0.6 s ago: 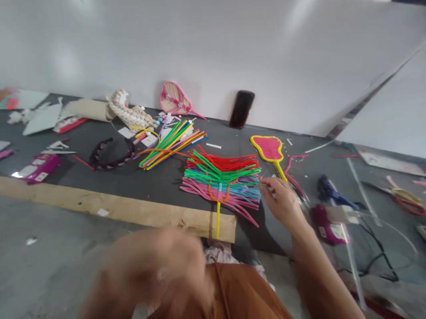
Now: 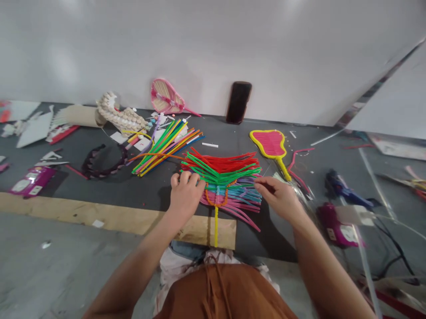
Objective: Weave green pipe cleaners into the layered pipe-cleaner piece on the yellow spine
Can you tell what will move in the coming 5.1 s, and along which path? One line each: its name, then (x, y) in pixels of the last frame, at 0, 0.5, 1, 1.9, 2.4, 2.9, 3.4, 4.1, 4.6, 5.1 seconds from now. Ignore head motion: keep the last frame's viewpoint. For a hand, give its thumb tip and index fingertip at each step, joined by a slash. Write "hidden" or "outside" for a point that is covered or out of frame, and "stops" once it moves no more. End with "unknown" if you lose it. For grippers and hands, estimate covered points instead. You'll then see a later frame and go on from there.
green pipe cleaner: (230, 184) (221, 186) (224, 185) (222, 187) (224, 188) (221, 186) (219, 185) (219, 185) (218, 182) (220, 180)
left hand: (201, 187)/(202, 189) (189, 188)/(188, 190) (198, 187)/(200, 185) (206, 189)/(209, 184) (204, 189)/(210, 185) (206, 189)/(211, 187) (208, 190)/(214, 188) (212, 189)/(213, 190) stops
right hand: (257, 185)/(253, 184) (260, 185)/(255, 180) (262, 185)/(256, 182) (240, 191)/(231, 185) (245, 195)/(235, 195) (232, 186)/(226, 189) (225, 187)/(221, 187) stops

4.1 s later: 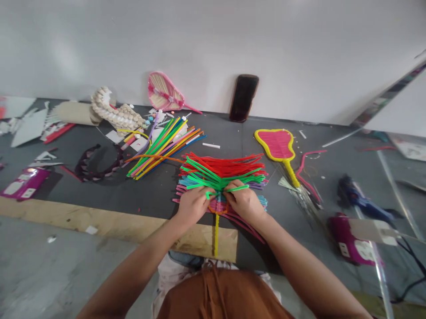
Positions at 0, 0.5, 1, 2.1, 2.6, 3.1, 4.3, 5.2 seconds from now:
green pipe cleaner: (220, 190) (219, 186) (221, 185) (222, 181) (223, 181) (224, 181) (223, 183) (224, 189)
left hand: (213, 194)/(214, 195) (214, 192)/(210, 196) (214, 192)/(213, 196) (214, 191)/(214, 192) (215, 191)/(215, 195) (219, 189)/(217, 197) (212, 187)/(209, 194) (220, 210)/(220, 196)

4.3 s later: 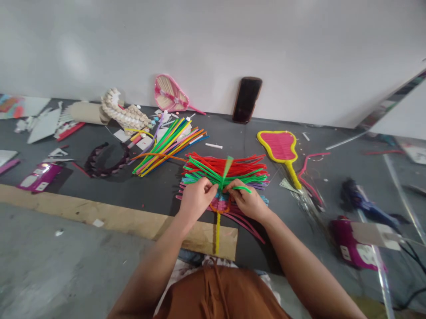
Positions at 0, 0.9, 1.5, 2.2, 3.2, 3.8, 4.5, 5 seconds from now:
green pipe cleaner: hidden hidden hidden hidden hidden hidden (164, 137) (141, 123)
green pipe cleaner: hidden hidden hidden hidden hidden hidden (173, 135) (145, 114)
left hand: (213, 186)/(211, 192) (220, 208)/(221, 195) (225, 217)/(221, 194) (220, 213)/(220, 193) (222, 214)/(222, 196) (224, 217)/(224, 197) (158, 150)/(158, 152) (140, 135)/(145, 137)
right hand: (231, 189)/(226, 192) (234, 194)/(228, 197) (261, 193)/(258, 175) (222, 211)/(224, 192) (232, 197)/(225, 194) (234, 198)/(225, 194) (235, 200)/(225, 197) (231, 197)/(221, 194)

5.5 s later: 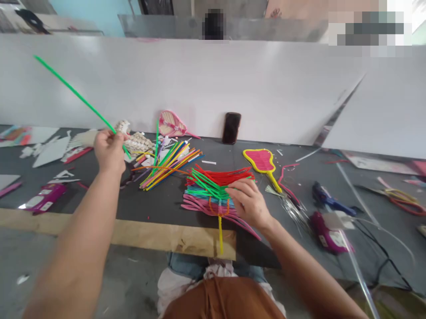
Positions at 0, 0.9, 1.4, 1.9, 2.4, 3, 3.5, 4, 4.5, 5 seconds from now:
green pipe cleaner: (175, 166) (237, 221) (267, 182) (273, 183) (276, 178) (259, 207) (269, 199) (263, 200) (269, 207) (269, 213)
right hand: (234, 195)/(223, 192) (249, 224)/(240, 221) (260, 183)/(261, 182) (270, 181)/(270, 173) (277, 181)/(267, 172) (235, 201)/(230, 198) (238, 199)/(233, 199) (241, 198)/(235, 199) (238, 202)/(235, 203) (237, 204)/(234, 206)

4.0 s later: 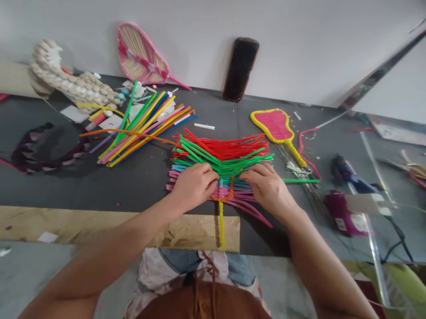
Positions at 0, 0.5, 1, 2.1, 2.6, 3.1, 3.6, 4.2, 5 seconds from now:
green pipe cleaner: (280, 181) (287, 191) (284, 197) (272, 209) (270, 206) (276, 194) (280, 194) (275, 200) (275, 202)
right hand: (248, 177)/(239, 178) (243, 182)/(237, 183) (240, 184)/(235, 185) (233, 183)/(231, 186) (234, 181)/(233, 185) (237, 179)/(235, 182) (234, 181)/(232, 184) (234, 182)/(231, 185) (231, 180)/(229, 184)

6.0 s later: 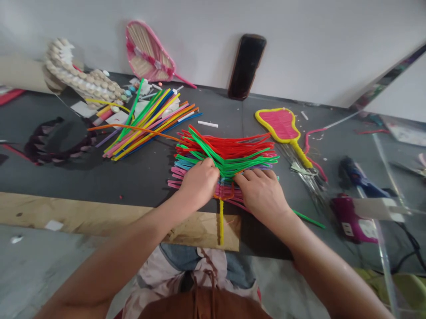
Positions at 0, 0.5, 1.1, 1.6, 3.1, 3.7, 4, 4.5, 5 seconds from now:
green pipe cleaner: (283, 206) (283, 210) (286, 213) (280, 210) (281, 211) (283, 214) (285, 210) (292, 210) (282, 192)
left hand: (214, 176)/(214, 182) (214, 177)/(213, 182) (212, 175)/(212, 180) (210, 174)/(211, 179) (214, 173)/(211, 177) (218, 177)/(214, 182) (216, 176)/(213, 180) (211, 173)/(212, 175) (204, 189)/(208, 184)
right hand: (242, 183)/(239, 185) (241, 183)/(238, 184) (238, 183)/(236, 185) (233, 183)/(232, 185) (233, 182)/(231, 182) (232, 182)/(228, 181) (236, 183)/(232, 180) (243, 185)/(239, 185) (220, 180)/(220, 180)

